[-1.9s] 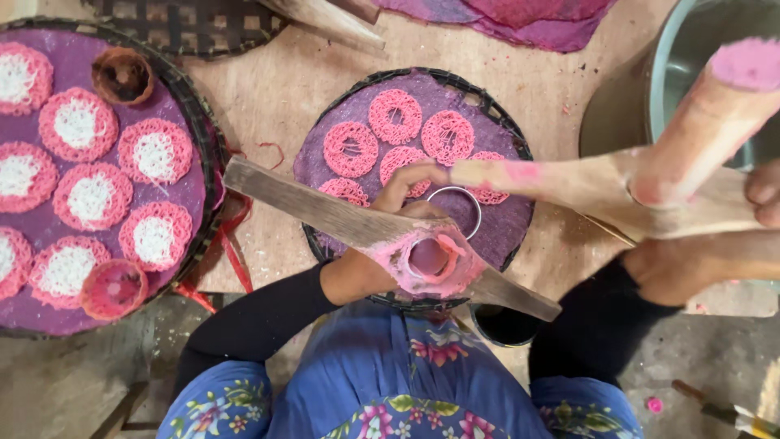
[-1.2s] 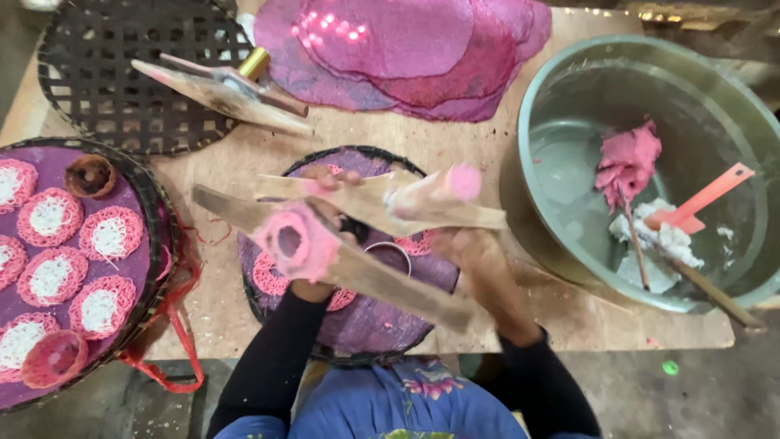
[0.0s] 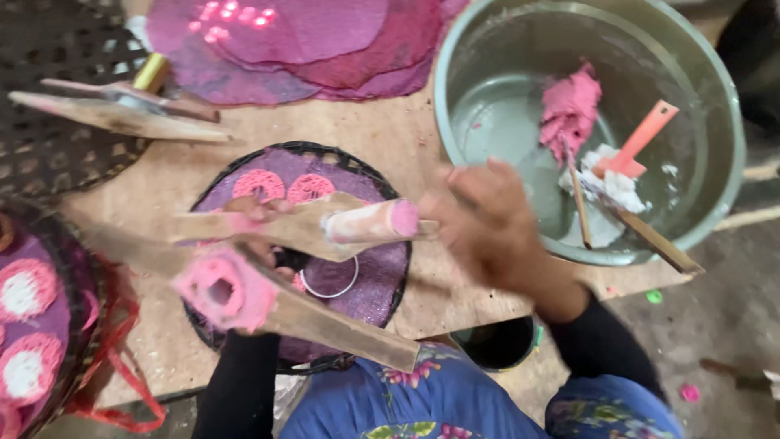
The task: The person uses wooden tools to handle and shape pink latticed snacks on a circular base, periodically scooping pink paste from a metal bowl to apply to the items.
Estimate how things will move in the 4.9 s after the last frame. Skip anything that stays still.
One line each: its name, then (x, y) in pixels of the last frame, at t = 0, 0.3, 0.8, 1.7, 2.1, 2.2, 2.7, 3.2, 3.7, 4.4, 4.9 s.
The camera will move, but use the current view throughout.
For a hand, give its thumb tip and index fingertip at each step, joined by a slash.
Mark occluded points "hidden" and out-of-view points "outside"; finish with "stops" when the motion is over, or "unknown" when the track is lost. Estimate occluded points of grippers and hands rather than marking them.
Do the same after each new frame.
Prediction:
dark wooden press handle with metal barrel: (229, 290) (187, 319) (187, 339) (252, 304) (331, 211) (333, 202) (353, 222) (305, 193) (287, 169) (199, 255) (281, 250)
light wooden plunger with cross handle: (329, 227) (283, 217) (271, 226) (260, 200) (296, 147) (302, 143) (308, 151) (258, 148) (249, 137) (353, 296) (491, 206)
wooden spatula coated in pink paste: (579, 201) (579, 194) (595, 110) (579, 156) (521, 188) (493, 194) (395, 210) (422, 188) (457, 213) (580, 184) (580, 184)
left hand: (277, 268)/(251, 249) (208, 262)/(197, 232) (191, 279)/(195, 236) (232, 233)/(202, 210) (341, 166)/(308, 148) (358, 169)/(332, 144) (357, 166)/(325, 163) (327, 152)/(308, 148) (319, 154)/(285, 131) (266, 253)/(257, 214) (330, 260)/(314, 230)
right hand: (460, 206)/(447, 184) (566, 179)/(593, 168) (605, 135)/(603, 106) (595, 175)/(588, 168) (576, 234)/(568, 201) (539, 239)/(532, 213) (440, 231)/(420, 202) (471, 241)/(468, 220) (508, 253)/(511, 245) (365, 365)/(347, 308) (516, 233)/(459, 209)

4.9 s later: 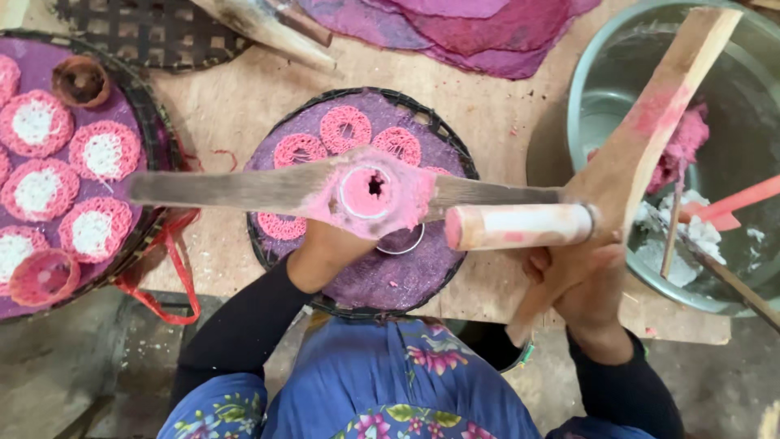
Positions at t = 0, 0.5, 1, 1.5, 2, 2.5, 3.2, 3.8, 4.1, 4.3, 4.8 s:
dark wooden press handle with metal barrel: (369, 193) (377, 228) (395, 242) (459, 80) (475, 74) (514, 204) (367, 207) (354, 218) (379, 221) (372, 205) (331, 220)
light wooden plunger with cross handle: (600, 213) (580, 232) (451, 230) (525, 75) (534, 61) (576, 209) (412, 184) (389, 200) (414, 198) (413, 190) (367, 203)
small round woven tray with purple cloth and pink rings: (362, 204) (362, 204) (362, 204) (362, 204) (366, 194) stops
left hand: (415, 216)/(405, 183) (430, 273)/(415, 222) (422, 283)/(411, 247) (325, 279)/(295, 246) (296, 256)/(253, 245) (298, 116)/(273, 114) (209, 116)/(279, 108) (215, 137)/(247, 148) (248, 147)/(277, 153) (252, 135)/(276, 144) (208, 158)/(235, 160)
right hand: (631, 247)/(552, 208) (523, 303)/(583, 174) (444, 302)/(461, 218) (474, 137)/(459, 117) (495, 107)/(466, 90) (528, 265)/(506, 232) (479, 204)/(460, 233) (440, 215)/(448, 230) (457, 211)/(477, 232) (453, 206)/(482, 220) (407, 222)/(429, 232)

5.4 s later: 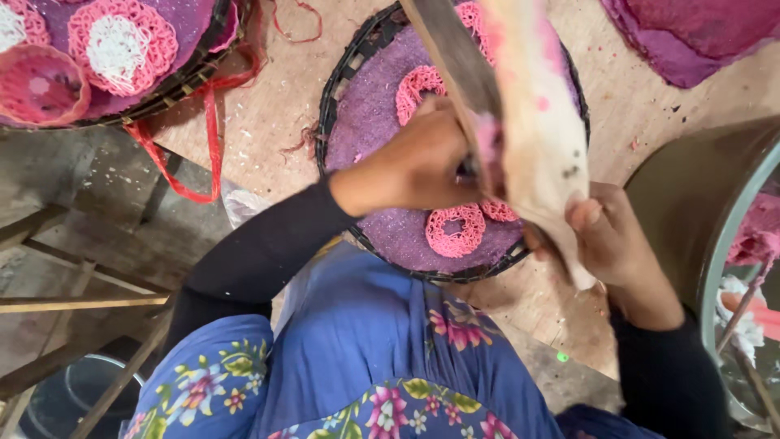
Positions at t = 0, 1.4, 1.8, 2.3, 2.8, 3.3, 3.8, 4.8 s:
dark wooden press handle with metal barrel: (484, 140) (365, 83) (326, 83) (132, 99) (272, 171) (458, 174) (443, 218) (480, 272)
light wooden plunger with cross handle: (545, 152) (441, 85) (412, 85) (300, 115) (368, 193) (643, 144) outside (540, 92)
thin metal ring mold: (425, 177) (425, 177) (424, 181) hidden hidden hidden (351, 156) (351, 156)
wooden spatula coated in pink paste: (743, 305) (743, 305) (743, 305) (743, 305) (743, 305) hidden hidden outside
left hand: (491, 196)/(509, 136) (454, 140)/(448, 99) (435, 135)/(416, 85) (352, 152)/(282, 88) (359, 170)/(317, 96) (471, 196)/(495, 156) (456, 261)/(482, 218) (447, 150)/(467, 122)
right hand: (598, 203)/(540, 216) (446, 207)/(466, 171) (408, 205)/(432, 146) (362, 190)/(341, 149) (542, 169)/(549, 94) (643, 46)/outside (754, 308)/outside (772, 269)/outside

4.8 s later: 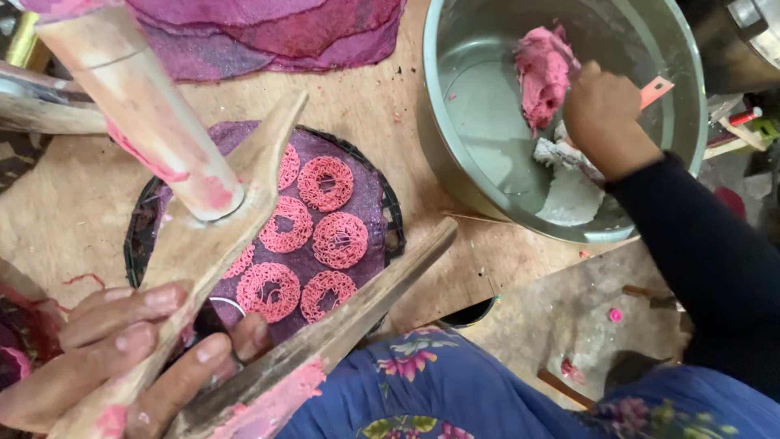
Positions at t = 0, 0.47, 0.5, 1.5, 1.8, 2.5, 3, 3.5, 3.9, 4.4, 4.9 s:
dark wooden press handle with metal barrel: (299, 372) (287, 357) (287, 355) (329, 275) (360, 248) (297, 214) (305, 179) (48, 320) (89, 349) (95, 265) (250, 361)
light wooden plunger with cross handle: (213, 232) (208, 235) (208, 233) (279, 168) (264, 170) (226, 150) (240, 130) (196, 176) (323, 300) (429, 238) (404, 291)
wooden spatula coated in pink paste: (575, 71) (620, 63) (619, 64) (503, 227) (446, 218) (408, 209) (424, 200) (570, 149) (581, 188) stops
left hand: (174, 341)/(179, 303) (214, 357)/(212, 332) (220, 353)/(217, 329) (337, 193)/(322, 193) (332, 203)/(328, 187) (318, 155)/(260, 129) (325, 149)/(282, 93) (62, 275)/outside (219, 271)/(163, 226) (224, 242)/(178, 211) (303, 368)/(270, 339)
right hand: (577, 95)/(590, 80) (561, 53)/(564, 61) (558, 53)/(563, 62) (560, 227)/(535, 215) (462, 235)/(464, 210) (433, 245)/(442, 224) (446, 246)/(444, 221) (575, 150)/(581, 150) (481, 178)/(495, 172) (445, 280)/(407, 228) (400, 382)/(403, 222)

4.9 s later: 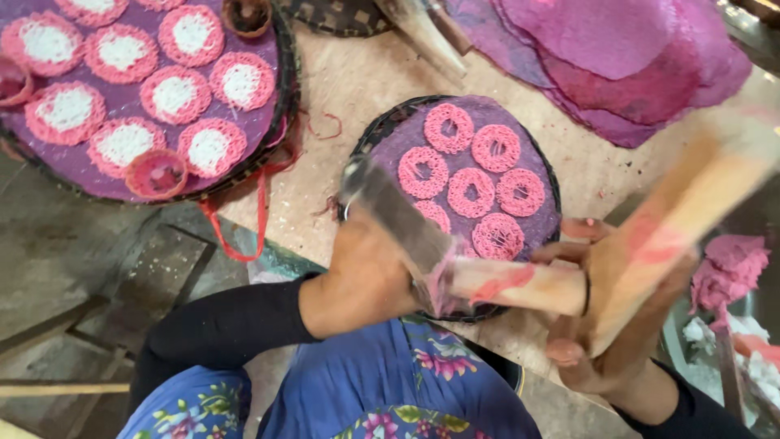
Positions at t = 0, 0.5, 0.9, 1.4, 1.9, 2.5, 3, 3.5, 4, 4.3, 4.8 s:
dark wooden press handle with metal barrel: (420, 250) (424, 259) (395, 198) (389, 206) (388, 211) (385, 197) (391, 213) (399, 168) (296, 174) (276, 179) (286, 189)
light wooden plunger with cross handle: (622, 287) (486, 249) (492, 154) (440, 172) (434, 193) (430, 183) (426, 197) (451, 144) (355, 150) (337, 163) (343, 171)
thin metal ring mold: (373, 219) (373, 219) (373, 219) (373, 219) (373, 219) (373, 219) (373, 219) (373, 219) (381, 221) (403, 257) (403, 273)
left hand: (445, 288)/(451, 247) (446, 285)/(440, 255) (288, 173)/(356, 124) (239, 130)/(286, 100) (242, 127)/(277, 122) (259, 118)/(287, 125) (265, 132)/(296, 121) (423, 207)/(401, 147) (375, 188)/(344, 146) (367, 197)/(336, 158) (377, 208)/(348, 173)
right hand: (547, 349)/(669, 240) (472, 334)/(499, 211) (529, 206)/(478, 186) (514, 190)/(480, 209) (497, 205)/(485, 206) (481, 202)/(489, 206) (476, 212)/(488, 227) (504, 167)/(480, 180) (387, 248)/(382, 195) (419, 283)/(392, 220) (419, 307)/(398, 237)

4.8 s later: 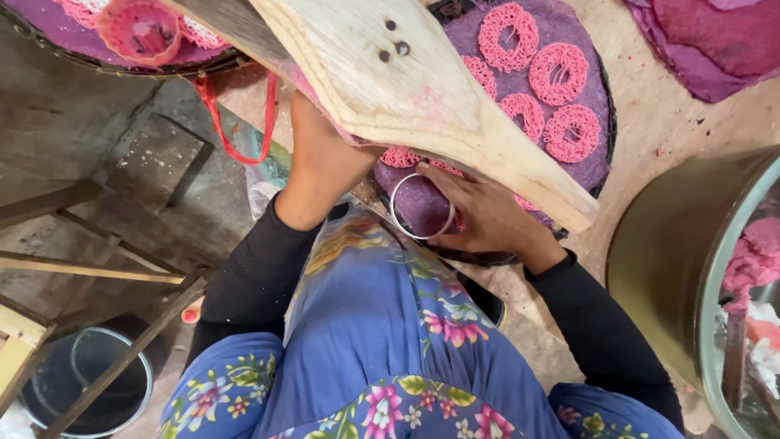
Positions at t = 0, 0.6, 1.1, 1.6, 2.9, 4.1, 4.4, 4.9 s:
dark wooden press handle with metal barrel: (305, 79) (238, 69) (152, 28) (494, 176) (419, 169) (269, 36) (209, 36) (369, 112)
light wooden plunger with cross handle: (378, 67) (439, 98) (362, 61) (576, 191) (492, 196) (394, 91) (349, 101) (431, 162)
thin metal ring mold: (422, 205) (425, 206) (425, 206) (425, 206) (425, 206) (423, 207) (439, 206) (652, 140)
left hand: (411, 122)/(383, 72) (441, 133)/(408, 68) (401, 115)/(370, 58) (431, 150)/(482, 107) (354, 69)/(371, 107) (429, 138)/(392, 69) (392, 141)/(358, 81) (429, 164)/(425, 137)
right hand: (431, 243)/(422, 164) (615, 116)/(618, 100) (619, 88)/(616, 92) (579, 277)/(536, 241) (528, 231)/(563, 270) (427, 249)/(419, 177) (482, 207)/(506, 131) (547, 172)/(539, 135)

